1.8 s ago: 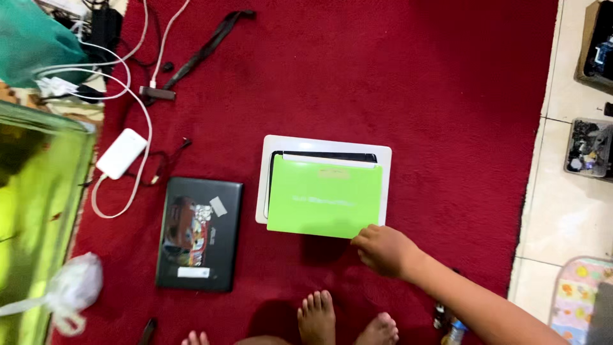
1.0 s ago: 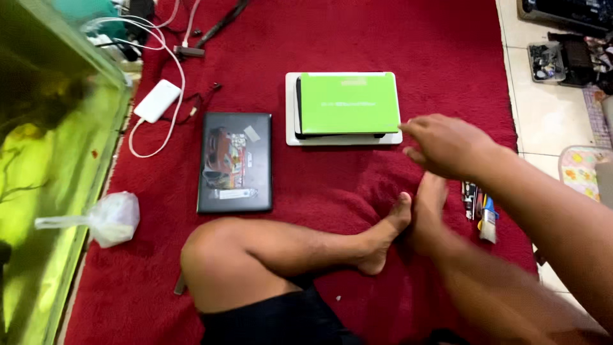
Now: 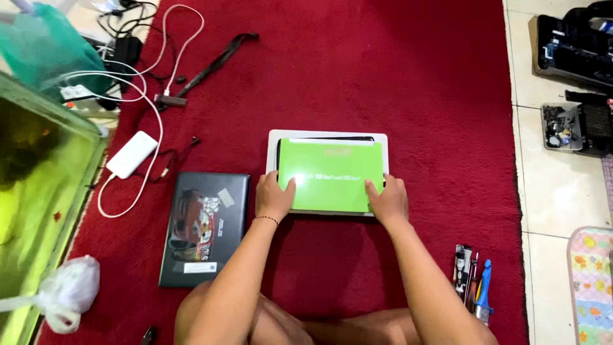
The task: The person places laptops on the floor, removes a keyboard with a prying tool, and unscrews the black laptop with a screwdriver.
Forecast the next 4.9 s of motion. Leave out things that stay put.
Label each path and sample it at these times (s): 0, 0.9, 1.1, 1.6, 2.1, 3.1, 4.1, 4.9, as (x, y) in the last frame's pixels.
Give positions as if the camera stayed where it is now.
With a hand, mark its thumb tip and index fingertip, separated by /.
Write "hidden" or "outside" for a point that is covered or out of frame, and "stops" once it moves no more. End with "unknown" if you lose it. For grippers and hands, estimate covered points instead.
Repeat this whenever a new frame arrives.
green laptop: (330, 176) (418, 168) (444, 150) (434, 147) stops
black HP laptop: (326, 140) (326, 140) (326, 140) (326, 140) (290, 147) (299, 163) (284, 137) (291, 149)
left hand: (294, 182)/(279, 175) (365, 179)/(350, 165) (394, 164)/(381, 146) (396, 157)/(382, 139) (287, 184)/(280, 165) (271, 186)/(255, 173) (259, 160)/(244, 147) (264, 174)/(242, 157)
right hand: (366, 185)/(385, 176) (445, 178)/(453, 176) (471, 162)/(480, 159) (460, 163)/(470, 164) (376, 148)/(387, 131) (332, 168)/(358, 162) (325, 139)/(348, 136) (334, 156)/(360, 151)

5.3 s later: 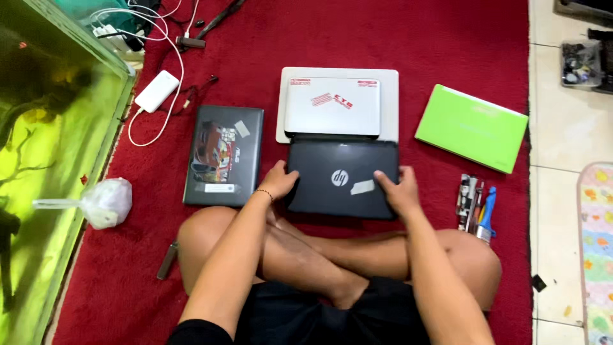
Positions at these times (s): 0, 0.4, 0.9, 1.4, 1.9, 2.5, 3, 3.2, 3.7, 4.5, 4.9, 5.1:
black HP laptop: (342, 178) (337, 192) (333, 194) (334, 198) (333, 199) (346, 182) (345, 189) (340, 191) (334, 202) stops
left hand: (300, 173)/(289, 165) (297, 196)/(285, 176) (291, 192)/(280, 181) (298, 198)/(282, 176) (294, 197)/(283, 184) (331, 191)/(336, 177) (299, 171)/(310, 171) (305, 173)/(304, 173) (299, 188)/(287, 179) (298, 188)/(287, 179) (292, 183)/(287, 179) (291, 182)/(286, 179)
right hand: (376, 173)/(393, 170) (363, 194)/(380, 192) (362, 197)/(382, 193) (363, 204)/(378, 196) (365, 205)/(378, 195) (320, 218)/(330, 183) (391, 183)/(390, 186) (383, 187)/(385, 192) (372, 194)/(382, 189) stops

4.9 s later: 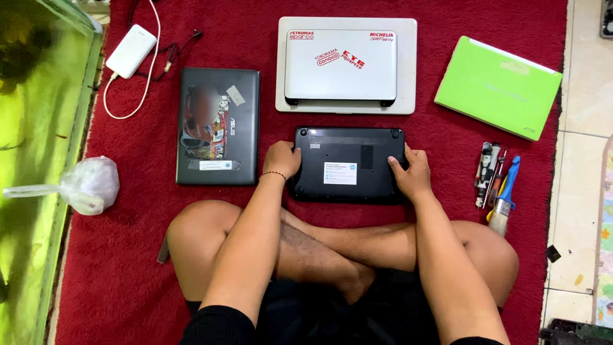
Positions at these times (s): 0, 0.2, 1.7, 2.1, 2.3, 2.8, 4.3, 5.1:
black HP laptop: (347, 165) (348, 164) (352, 161) (391, 142) (354, 137) (348, 160) (346, 163) (349, 148)
black laptop keyboard: hidden hidden hidden hidden hidden hidden (345, 184) (347, 166)
left hand: (300, 150)/(294, 147) (299, 149)/(293, 146) (299, 161)/(295, 152) (352, 183)/(344, 171) (366, 205)/(358, 192) (310, 150)/(314, 137) (308, 94)/(305, 95) (299, 127)/(299, 134)
right hand: (391, 160)/(404, 142) (389, 159)/(402, 142) (390, 175)/(403, 171) (373, 172)/(391, 168) (370, 161)/(389, 138) (342, 167)/(334, 148) (344, 218)/(348, 219) (409, 137)/(407, 138)

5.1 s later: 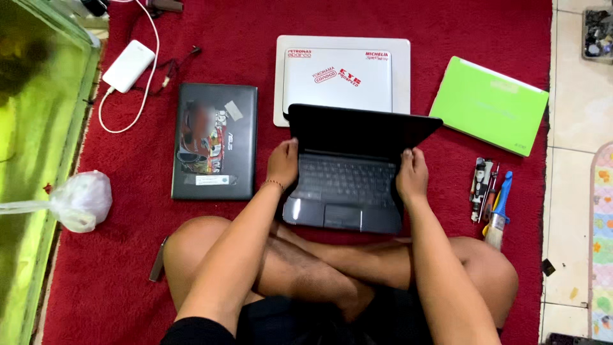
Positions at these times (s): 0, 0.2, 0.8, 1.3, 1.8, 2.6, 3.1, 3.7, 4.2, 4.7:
black HP laptop: (347, 165) (344, 163) (349, 155) (355, 150) stops
flat metal prying tool: hidden hidden hidden hidden (462, 174) (437, 167) (430, 177) (368, 172) (364, 168) (349, 161)
blue-handled paintbrush: (499, 211) (499, 211) (499, 211) (499, 211) (504, 206) (471, 202) (461, 177) (462, 217) stops
black and silver screwdriver: (478, 189) (478, 189) (478, 189) (478, 189) (476, 178) (448, 181) (444, 172) stops
yellow-handled tool: hidden hidden hidden hidden hidden (463, 223) (463, 221) (456, 195) stops
left hand: (297, 143)/(297, 150) (296, 134)/(298, 141) (294, 143)/(293, 147) (321, 147)/(307, 135) (467, 188)/(463, 170) (455, 180)/(438, 175) (441, 177)/(430, 177) (359, 173)/(357, 165) (317, 189)/(316, 173) (306, 169)/(307, 162)
right hand: (405, 154)/(403, 155) (405, 144)/(400, 141) (399, 138)/(397, 142) (408, 155)/(415, 143) (485, 179)/(503, 168) (458, 181)/(457, 173) (440, 181)/(455, 165) (370, 185)/(368, 181) (364, 173)/(364, 166) (335, 162)/(332, 156)

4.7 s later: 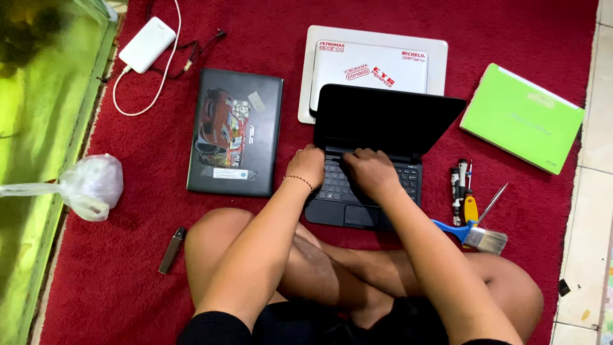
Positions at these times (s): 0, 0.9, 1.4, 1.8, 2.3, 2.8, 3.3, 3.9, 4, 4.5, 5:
black laptop keyboard: (359, 186) (359, 186) (359, 186) (359, 186) (359, 186) (359, 186) (359, 186) (376, 195) (380, 200) (381, 218) (380, 218)
flat metal prying tool: (364, 165) (338, 149) hidden hidden hidden hidden (402, 164) (447, 173) (445, 178) (428, 189) (427, 190)
left hand: (318, 170)/(319, 162) (317, 161)/(320, 161) (318, 162)/(325, 161) (325, 169)/(330, 157) (346, 179)/(347, 162) (352, 182)/(348, 164) (349, 182)/(348, 164) (351, 191)/(354, 183) (350, 200)/(355, 195) (344, 228)/(352, 220) (345, 231)/(352, 222)
right hand: (349, 165)/(346, 158) (348, 159)/(341, 154) (352, 162)/(348, 156) (372, 163)/(371, 162) (376, 161)/(374, 157) (391, 163)/(390, 159) (405, 163)/(403, 160) (448, 181)/(450, 174) (444, 186)/(447, 180) (430, 197)/(432, 192) (428, 199)/(430, 192)

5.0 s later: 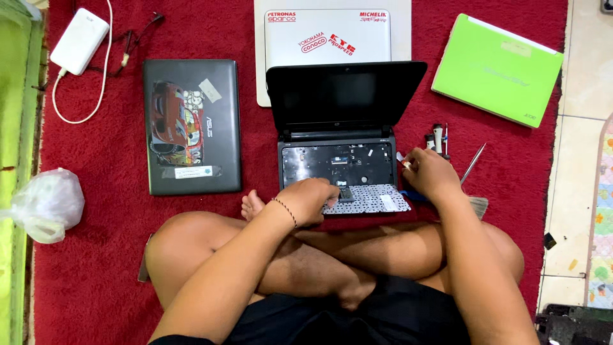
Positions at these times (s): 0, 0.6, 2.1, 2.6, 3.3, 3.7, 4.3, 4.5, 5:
black laptop keyboard: (354, 199) (349, 173) (455, 168) (500, 179) (522, 168) (514, 181) stops
black and silver screwdriver: (430, 142) (430, 142) (430, 142) (430, 142) (430, 142) (422, 149) (421, 148) (426, 146) (478, 146)
left hand: (320, 217)/(326, 208) (320, 172)/(329, 160) (389, 165)/(392, 137) (461, 192)/(471, 176) (436, 213)/(441, 187) (277, 195)/(264, 174) (291, 175)/(280, 143) (294, 178)/(282, 141) (279, 155)/(269, 138)
right hand: (406, 171)/(408, 163) (407, 171)/(411, 162) (515, 185)/(531, 174) (527, 220)/(540, 226) (501, 188)/(520, 176) (423, 168)/(432, 157) (422, 160)/(430, 150) (420, 160)/(434, 156) (461, 146)/(464, 148)

